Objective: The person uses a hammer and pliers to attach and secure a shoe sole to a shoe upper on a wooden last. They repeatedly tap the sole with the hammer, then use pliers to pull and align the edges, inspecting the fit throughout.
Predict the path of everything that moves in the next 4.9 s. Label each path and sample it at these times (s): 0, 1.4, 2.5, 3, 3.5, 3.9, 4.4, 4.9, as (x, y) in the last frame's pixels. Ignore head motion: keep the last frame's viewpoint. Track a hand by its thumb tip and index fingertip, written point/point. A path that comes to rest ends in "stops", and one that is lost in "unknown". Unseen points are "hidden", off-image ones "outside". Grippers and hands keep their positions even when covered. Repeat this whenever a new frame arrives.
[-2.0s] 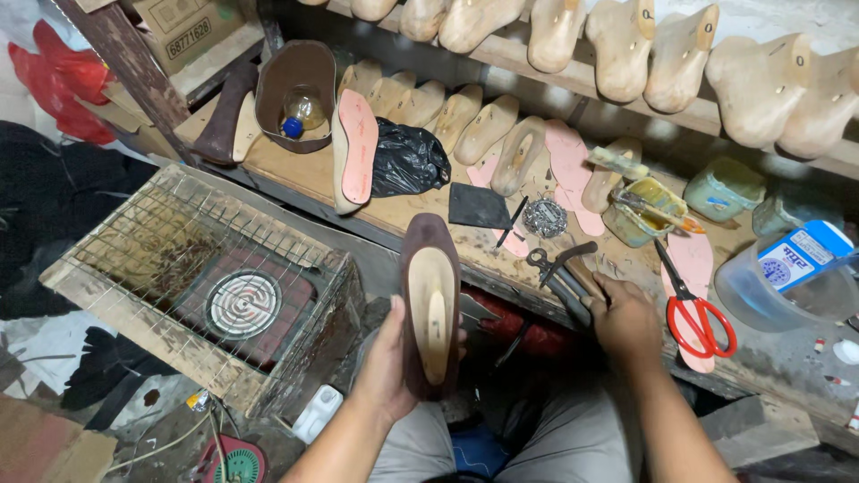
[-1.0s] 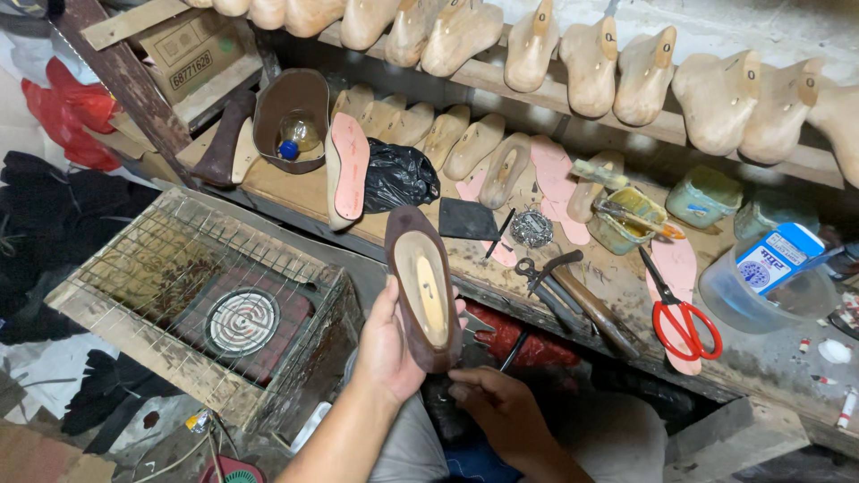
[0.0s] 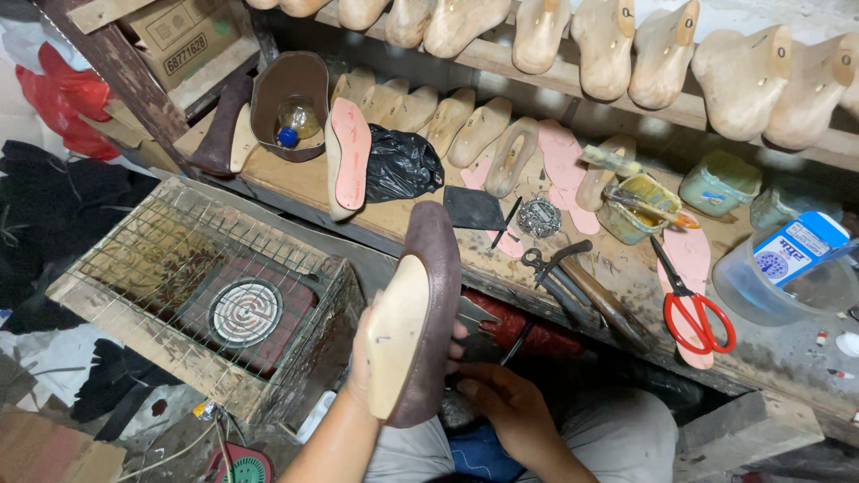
brown shoe on wooden last: (413, 317) (428, 312) (411, 298) (357, 278) (328, 268) (338, 259) (426, 251) (466, 187)
left hand: (380, 295)/(444, 305) (386, 286)/(395, 274) (362, 280)/(370, 272) (315, 260)/(370, 251) (285, 247)/(342, 240) (294, 236)/(355, 233) (384, 240)/(419, 237) (409, 265)/(413, 265)
right hand: (471, 387)/(463, 375) (483, 345)/(468, 315) (480, 333)/(449, 321) (417, 385)/(426, 323) (414, 380)/(414, 338) (417, 375)/(416, 338) (433, 315)/(444, 269) (479, 229)/(475, 225)

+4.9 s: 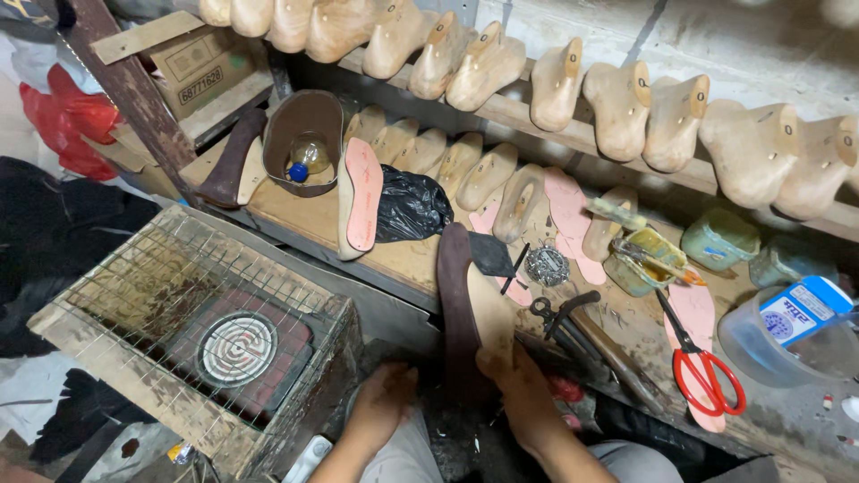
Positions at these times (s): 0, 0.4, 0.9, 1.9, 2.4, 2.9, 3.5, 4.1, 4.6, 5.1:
brown shoe on wooden last: (472, 309) (489, 186) (470, 180) (534, 92) stops
wooden last with pink insole: (360, 197) (360, 197) (360, 197) (334, 176) (369, 234) (457, 444) outside outside (91, 460) (133, 427)
left hand: (413, 374)/(415, 369) (388, 349)/(393, 348) (385, 303)/(390, 305) (340, 218)/(313, 224) (336, 297)/(358, 277) (382, 437)/(430, 453) outside outside outside (62, 479)/(86, 461)
right hand: (486, 357)/(480, 344) (470, 173)/(470, 155) (444, 155)/(455, 121) (459, 238)/(462, 234) (501, 387)/(496, 370) (515, 414)/(512, 376) outside outside outside outside

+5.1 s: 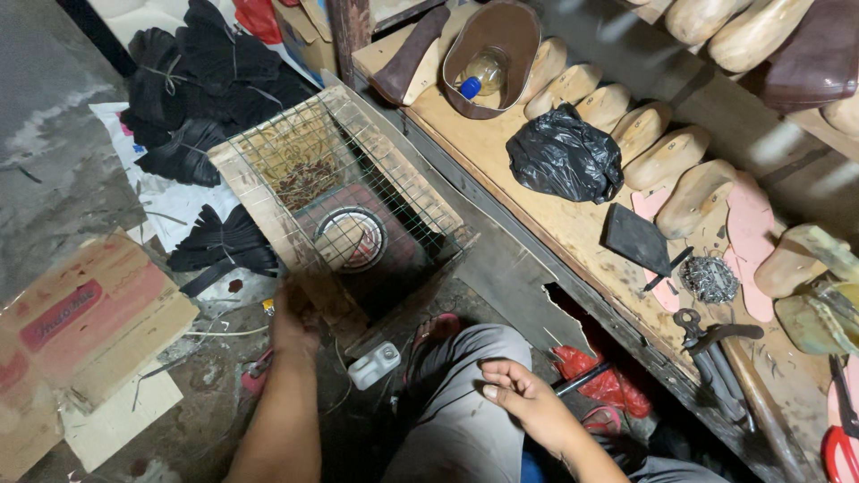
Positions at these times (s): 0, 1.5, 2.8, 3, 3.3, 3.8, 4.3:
wooden last with pink insole: (333, 255) (205, 400) outside (764, 444) (712, 393) (700, 377) (698, 366)
brown leather shoe upper: (491, 55) (491, 55) (491, 55) outside (715, 9) (550, 119) (395, 284)
left hand: (281, 274)/(294, 267) (97, 472)/(155, 434) (819, 266)/(807, 208) (775, 111)/(778, 42) (684, 71)/(672, 55) (551, 182)/(515, 169) (394, 326)/(369, 322)
right hand: (488, 389)/(481, 369) (661, 479)/(646, 456) outside outside (819, 409)/(828, 411) (782, 398)/(778, 400) (782, 388)/(774, 390)

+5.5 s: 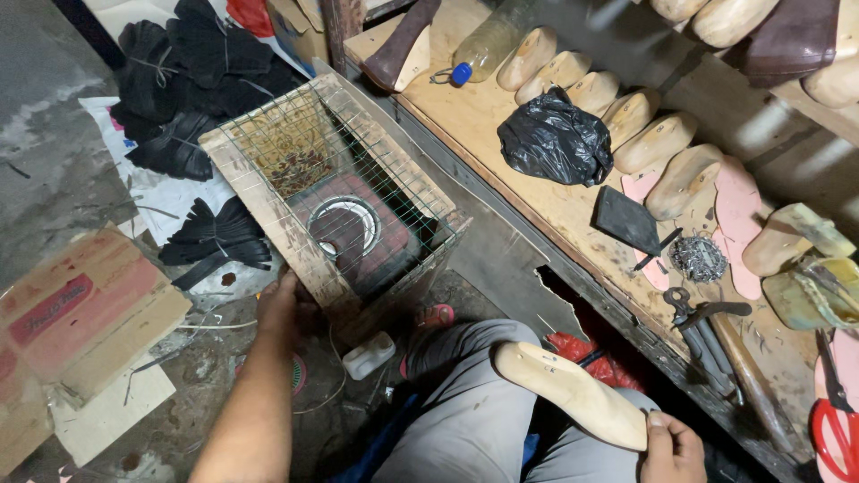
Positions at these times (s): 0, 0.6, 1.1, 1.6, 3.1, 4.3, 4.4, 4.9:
wooden last with pink insole: (573, 394) (574, 397) (575, 400) (583, 403) (596, 415) outside outside outside
brown leather shoe upper: (336, 244) (334, 232) (348, 231) (330, 245) (336, 237) outside outside outside
left hand: (293, 268)/(304, 274) (294, 255)/(306, 258) (300, 251)/(314, 243) (282, 280)/(288, 282) (287, 267)/(292, 264) outside/(509, 398) outside/(517, 410) outside/(494, 434)
right hand: (655, 419)/(655, 423) (658, 421)/(659, 426) (661, 423)/(661, 427) (671, 430)/(668, 433) (695, 443)/(693, 445) outside outside outside

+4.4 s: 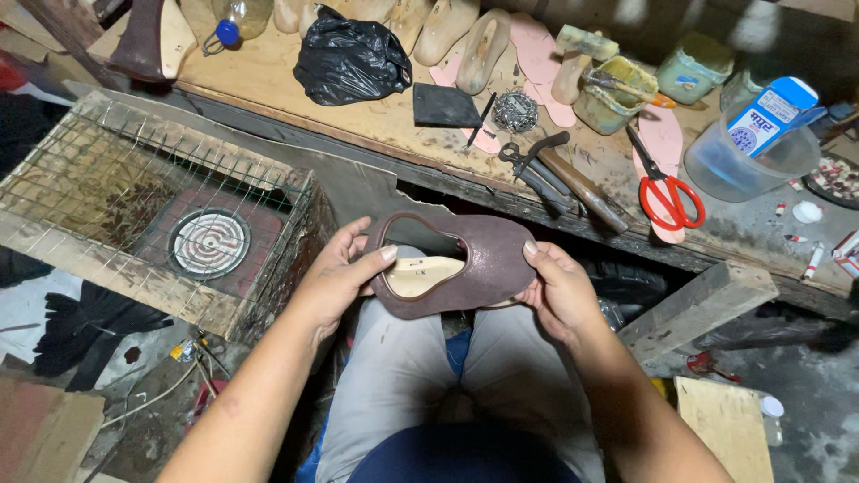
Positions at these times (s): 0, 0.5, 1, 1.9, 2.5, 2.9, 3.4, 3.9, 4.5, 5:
wooden last with pink insole: (429, 272) (434, 271) (449, 276) (457, 240) (448, 244) (443, 244) (470, 296) (461, 355) (402, 209) (350, 185)
brown leather shoe upper: (459, 263) (459, 267) (471, 284) (476, 242) (468, 244) (463, 245) (479, 269) (452, 306) (385, 203) (359, 206)
left hand: (389, 251)/(370, 221) (379, 245)/(361, 235) (395, 261)/(370, 258) (402, 215)/(401, 205) (377, 206)/(396, 209) (384, 221)/(390, 212) (403, 299)/(422, 282) (457, 231)/(451, 214) (311, 118)/(318, 117) (297, 115)/(323, 122)
right hand: (532, 247)/(518, 250) (544, 250)/(540, 253) (552, 274)/(556, 283) (566, 249)/(558, 251) (560, 247)/(557, 251) (551, 249)/(552, 253) (538, 178)/(535, 185) (429, 191)/(434, 191) (472, 156)/(456, 140) (450, 228)/(432, 203)

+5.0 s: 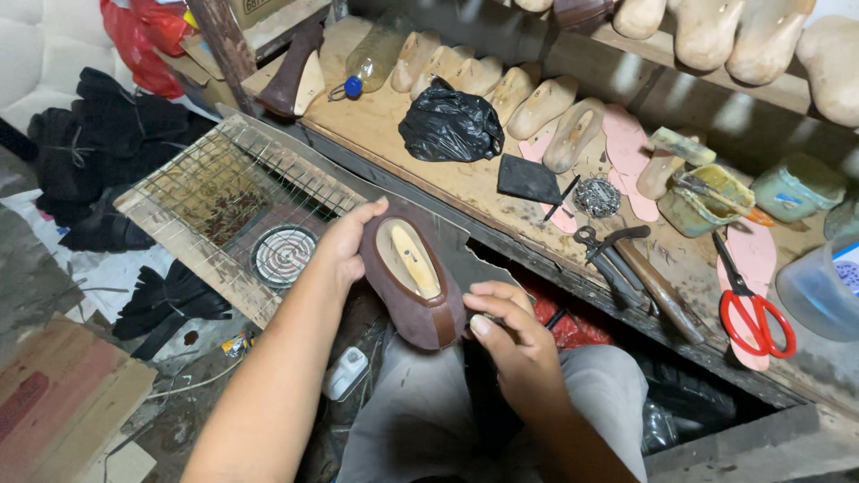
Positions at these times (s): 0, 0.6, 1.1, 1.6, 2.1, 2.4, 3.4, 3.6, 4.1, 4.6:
wooden last with pink insole: (409, 260) (427, 275) (403, 266) (393, 274) (405, 271) (421, 266) (427, 276) (427, 281) (422, 283) (409, 270)
brown leather shoe upper: (412, 279) (430, 292) (419, 277) (407, 274) (417, 281) (432, 288) (415, 260) (414, 265) (417, 275) (415, 285)
left hand: (382, 200)/(400, 207) (399, 226)/(414, 233) (369, 226)/(390, 225) (342, 219)/(359, 211) (373, 223)/(393, 224) (398, 230)/(417, 235) (355, 212)/(359, 208) (356, 217)/(362, 213) (360, 224)/(369, 223) (394, 213)/(410, 218)
right hand: (479, 328)/(469, 304) (441, 337)/(468, 299) (480, 327)/(464, 321) (477, 330)/(473, 332) (477, 336)/(473, 339) (477, 336)/(472, 342) (488, 310)/(474, 301) (484, 317)/(473, 308) (465, 332)/(483, 290) (475, 333)/(455, 339)

